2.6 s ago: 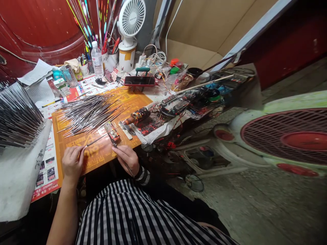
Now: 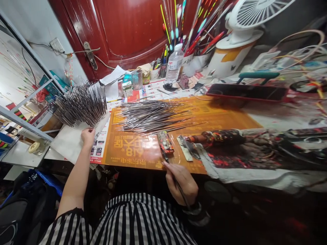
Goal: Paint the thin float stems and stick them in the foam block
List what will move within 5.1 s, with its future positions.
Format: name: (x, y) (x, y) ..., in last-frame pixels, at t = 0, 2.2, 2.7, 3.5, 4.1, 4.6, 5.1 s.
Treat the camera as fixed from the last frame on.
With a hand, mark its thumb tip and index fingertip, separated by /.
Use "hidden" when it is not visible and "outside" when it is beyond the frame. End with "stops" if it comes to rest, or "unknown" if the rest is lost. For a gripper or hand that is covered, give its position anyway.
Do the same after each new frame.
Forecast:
thin dark paintbrush: (175, 180) hidden hidden (298, 212) (180, 144) (182, 145) (179, 163)
left hand: (94, 130)/(94, 130) (138, 130)/(135, 132) (142, 129)/(138, 129) (124, 132)/(125, 132) (127, 139)/(128, 137) (127, 140)/(129, 137) (129, 142)/(132, 140)

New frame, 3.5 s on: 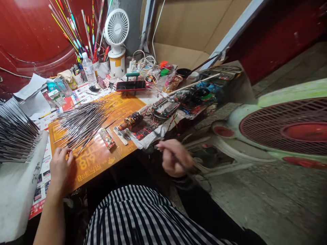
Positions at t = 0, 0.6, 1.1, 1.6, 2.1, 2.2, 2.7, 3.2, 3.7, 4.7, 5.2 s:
thin dark paintbrush: (173, 157) (116, 142) (117, 142) (121, 159) (99, 177) (99, 177) (98, 177) (99, 178) (117, 165) (116, 164) (122, 169)
left hand: (71, 152)/(72, 151) (76, 159)/(77, 156) (76, 160)/(77, 156) (80, 161)/(81, 157) (80, 162)/(83, 160) (81, 162)/(83, 160) (81, 162)/(83, 160) (80, 162)/(82, 160) (79, 161)/(81, 159) (80, 161)/(81, 158) (76, 163)/(78, 162)
right hand: (164, 149)/(158, 143) (116, 145)/(111, 134) (116, 145)/(112, 134) (117, 157)/(112, 150) (100, 179)/(91, 175) (100, 179)/(91, 175) (99, 179)/(90, 175) (101, 179)/(92, 175) (116, 164)/(110, 158) (115, 162)/(109, 155) (118, 166)/(112, 162)

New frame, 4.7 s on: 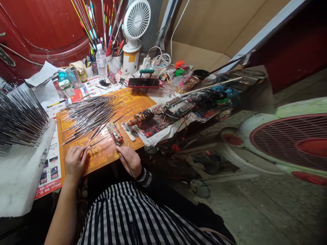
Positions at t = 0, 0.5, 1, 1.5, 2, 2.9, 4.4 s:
thin dark paintbrush: (123, 157) (128, 162) (127, 166) (126, 164) (126, 163) (134, 152) (117, 161)
thin dark float stem: (98, 142) (95, 144) (32, 149) (11, 141) hidden hidden hidden
left hand: (86, 151)/(88, 148) (83, 152)/(85, 151) (30, 160)/(30, 161) (22, 154)/(22, 154) (27, 158)/(27, 158) (84, 142)/(86, 139) (88, 150)/(90, 147)
right hand: (121, 155)/(117, 147) (124, 160)/(119, 154) (124, 162)/(119, 158) (123, 163)/(119, 159) (123, 160)/(118, 155) (131, 153)/(127, 146) (117, 161)/(113, 154)

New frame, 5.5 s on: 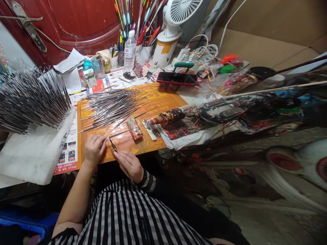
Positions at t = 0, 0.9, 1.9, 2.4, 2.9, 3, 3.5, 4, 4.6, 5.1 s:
thin dark paintbrush: (120, 158) (120, 158) (125, 166) (136, 156) (135, 155) (136, 155) (135, 155) (142, 152) stops
thin dark float stem: (118, 134) (118, 134) (97, 136) (113, 132) (116, 131) stops
left hand: (106, 140)/(107, 139) (106, 140)/(107, 139) (85, 145)/(86, 144) (100, 139)/(101, 137) (102, 138)/(104, 135) stops
right hand: (119, 160)/(115, 153) (119, 161)/(115, 154) (124, 166)/(119, 161) (135, 158)/(132, 151) (134, 157)/(132, 149) (134, 157)/(132, 150) (134, 157)/(132, 149) (139, 152)/(137, 144) stops

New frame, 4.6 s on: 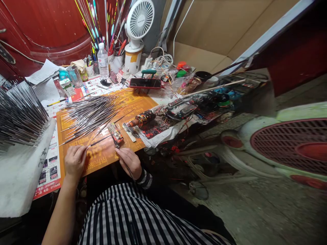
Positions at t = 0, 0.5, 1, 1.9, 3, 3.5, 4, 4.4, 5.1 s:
thin dark paintbrush: (122, 157) (122, 157) (123, 157) (123, 157) (126, 166) (125, 163) (129, 161) (135, 147) (127, 136)
thin dark float stem: (99, 141) (99, 140) (99, 140) (100, 141) (14, 139) hidden hidden hidden hidden
thin dark float stem: hidden hidden hidden hidden hidden hidden (104, 126) (98, 138) (99, 139)
left hand: (86, 150)/(88, 147) (87, 150)/(88, 147) (86, 151)/(88, 147) (87, 150)/(88, 147) (23, 153)/(24, 153) (31, 157)/(32, 157) (93, 136)/(96, 135) (86, 148)/(88, 145) (84, 149)/(87, 144)
right hand: (121, 158)/(117, 150) (121, 157)/(118, 148) (121, 158)/(118, 149) (122, 157)/(118, 149) (121, 163)/(118, 159) (122, 161)/(118, 156) (128, 161)/(123, 154) (131, 147)/(129, 139) (125, 139)/(122, 128)

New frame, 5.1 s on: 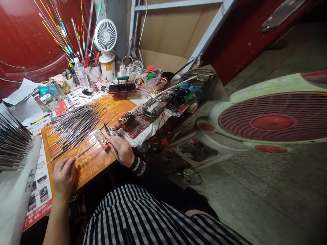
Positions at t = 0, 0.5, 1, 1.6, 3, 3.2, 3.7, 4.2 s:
thin dark paintbrush: (112, 142) (114, 162) (112, 164) (113, 163) (97, 178) (97, 178) (96, 178) (102, 186)
thin dark float stem: (87, 150) (89, 151) (89, 152) (89, 151) (88, 155) (89, 155) (88, 155) (65, 159)
left hand: (73, 164)/(76, 158) (76, 163)/(78, 159) (76, 164)/(78, 159) (76, 164)/(78, 160) (77, 165)/(79, 162) (78, 165)/(80, 162) (78, 165)/(80, 162) (55, 175)/(58, 172)
right hand: (111, 146)/(106, 136) (115, 161)/(108, 154) (112, 163)/(105, 157) (112, 162)/(105, 155) (97, 181)/(88, 176) (97, 181)/(88, 176) (98, 182)/(88, 176) (102, 185)/(92, 184)

